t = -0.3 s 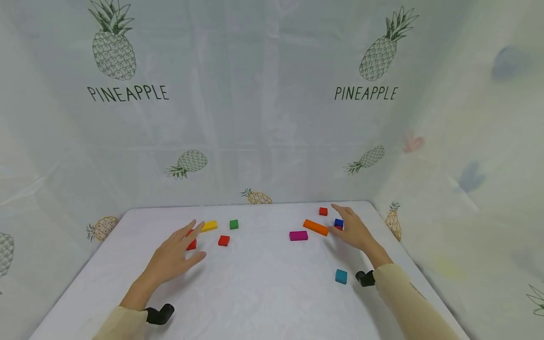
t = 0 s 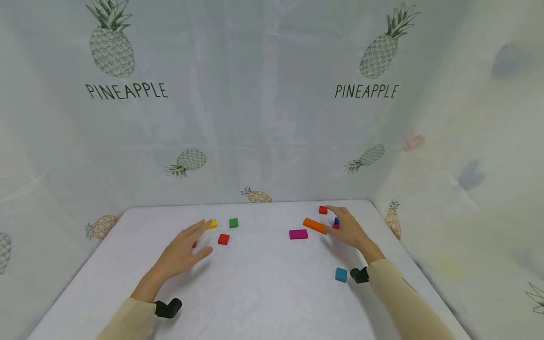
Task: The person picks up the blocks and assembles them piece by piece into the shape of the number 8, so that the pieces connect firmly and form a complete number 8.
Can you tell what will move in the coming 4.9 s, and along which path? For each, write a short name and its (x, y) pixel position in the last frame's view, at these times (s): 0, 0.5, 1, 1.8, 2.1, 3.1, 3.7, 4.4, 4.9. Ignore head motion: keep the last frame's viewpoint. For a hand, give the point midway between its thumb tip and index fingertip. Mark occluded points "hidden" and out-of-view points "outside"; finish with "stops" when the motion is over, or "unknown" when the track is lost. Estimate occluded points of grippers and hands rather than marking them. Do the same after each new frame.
long orange block: (315, 226) (315, 226) (315, 226) (315, 225) (315, 225) (314, 220) (295, 226) (272, 244) (267, 252)
left hand: (209, 239) (220, 239) (222, 239) (223, 241) stops
right hand: (329, 219) (325, 225) (322, 227) (322, 230) (322, 229) (322, 224) (303, 230) (278, 247) (273, 256)

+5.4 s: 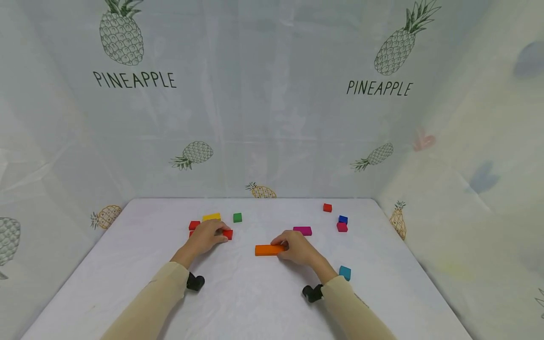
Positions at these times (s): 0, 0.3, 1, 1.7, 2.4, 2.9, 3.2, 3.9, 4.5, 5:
small red cube: (228, 234) (228, 234) (228, 234) (231, 235) (245, 239) (251, 240) stops
left hand: (227, 238) (227, 238) (227, 238) (231, 239) (246, 242) (252, 244) (253, 246) (253, 246) (253, 245) (243, 238)

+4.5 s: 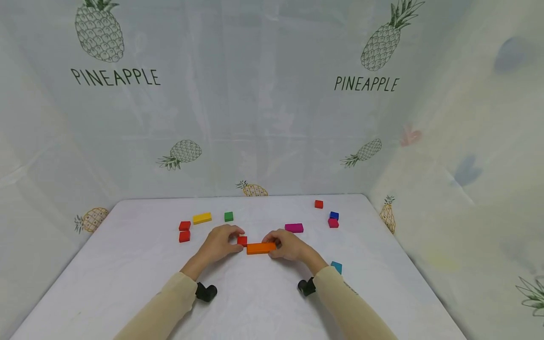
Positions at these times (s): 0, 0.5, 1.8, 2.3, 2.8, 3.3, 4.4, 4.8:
small red cube: (184, 236) (184, 236) (184, 236) (185, 236) (185, 236) (191, 238) (222, 250) (233, 254)
left hand: (244, 244) (234, 237) (183, 240) (183, 241) (182, 241) (191, 242) (222, 255) (235, 259)

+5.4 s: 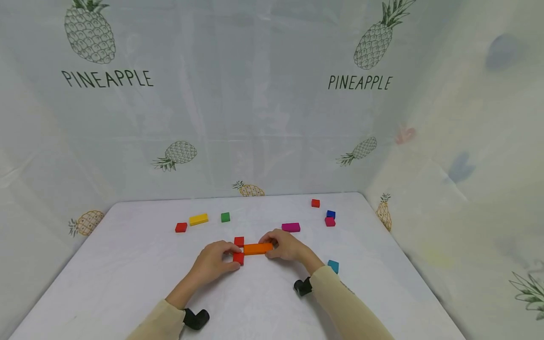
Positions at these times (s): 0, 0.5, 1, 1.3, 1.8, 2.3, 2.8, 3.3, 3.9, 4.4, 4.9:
right hand: (263, 253) (262, 253) (263, 254) (262, 254) (262, 253) (267, 247) (305, 226) (329, 222) (331, 226) stops

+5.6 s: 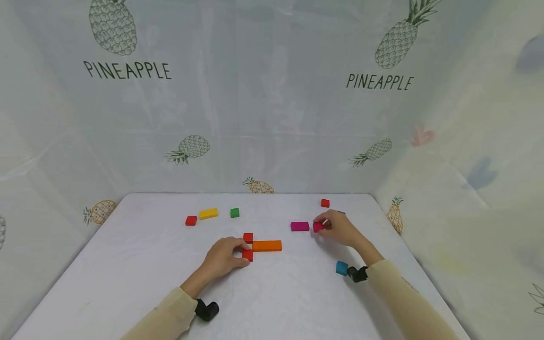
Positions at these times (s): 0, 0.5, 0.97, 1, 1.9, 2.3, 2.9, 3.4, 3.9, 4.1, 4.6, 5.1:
small pink cube: (318, 228) (300, 234) (290, 237) (289, 237) (285, 237) stops
right hand: (319, 230) (300, 237) (289, 240) (288, 240) (284, 240) (283, 240) (283, 239) (301, 239) (323, 250) (330, 256) (342, 268) (345, 274)

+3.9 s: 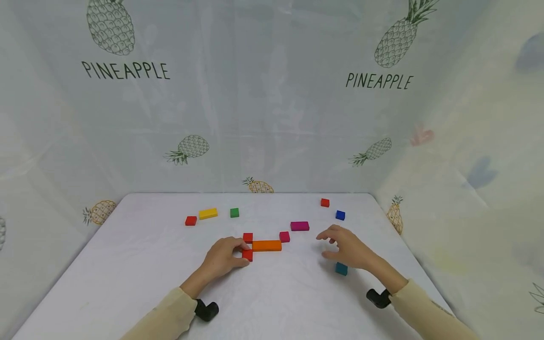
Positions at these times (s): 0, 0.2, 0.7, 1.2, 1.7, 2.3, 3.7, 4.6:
small teal cube: (342, 269) (342, 269) (342, 269) (342, 267) (342, 267) (328, 262) (292, 255) (286, 255)
right hand: (322, 250) (329, 256) (342, 268) (345, 274) (343, 274) (331, 267) (294, 260) (289, 259)

